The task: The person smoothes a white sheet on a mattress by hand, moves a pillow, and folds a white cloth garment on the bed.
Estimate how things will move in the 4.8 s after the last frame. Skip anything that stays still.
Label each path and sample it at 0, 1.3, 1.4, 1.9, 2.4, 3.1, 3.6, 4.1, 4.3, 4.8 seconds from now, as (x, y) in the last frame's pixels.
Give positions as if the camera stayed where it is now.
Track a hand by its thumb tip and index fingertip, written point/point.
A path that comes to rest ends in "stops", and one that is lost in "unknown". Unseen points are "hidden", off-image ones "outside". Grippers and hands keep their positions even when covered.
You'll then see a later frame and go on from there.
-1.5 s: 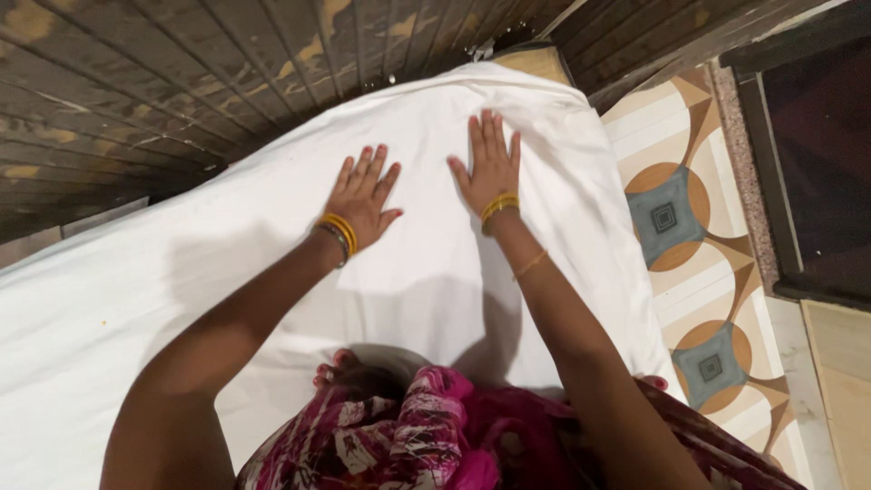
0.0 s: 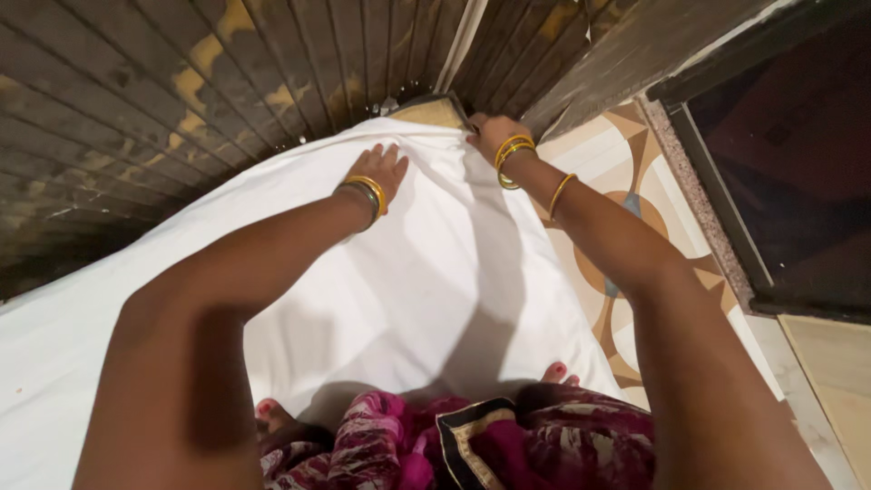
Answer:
white bed sheet: (367, 299) (367, 282) (362, 285) (300, 321) (242, 358) (154, 414) (140, 408) (99, 468) (132, 469) outside
left hand: (383, 212)/(402, 154) (370, 161)/(358, 124) (350, 180)/(336, 141) (241, 221)/(220, 199) (219, 199)/(213, 205) (86, 285)/(73, 280) (90, 270)/(84, 279) (11, 355)/outside outside outside
right hand: (468, 136)/(475, 121) (430, 136)/(430, 102) (425, 139)/(429, 99) (398, 152)/(389, 118) (285, 196)/(292, 165) (298, 184)/(304, 156) (196, 242)/(191, 221) (115, 263)/(134, 254) (114, 253)/(136, 246) (81, 281)/(68, 270)

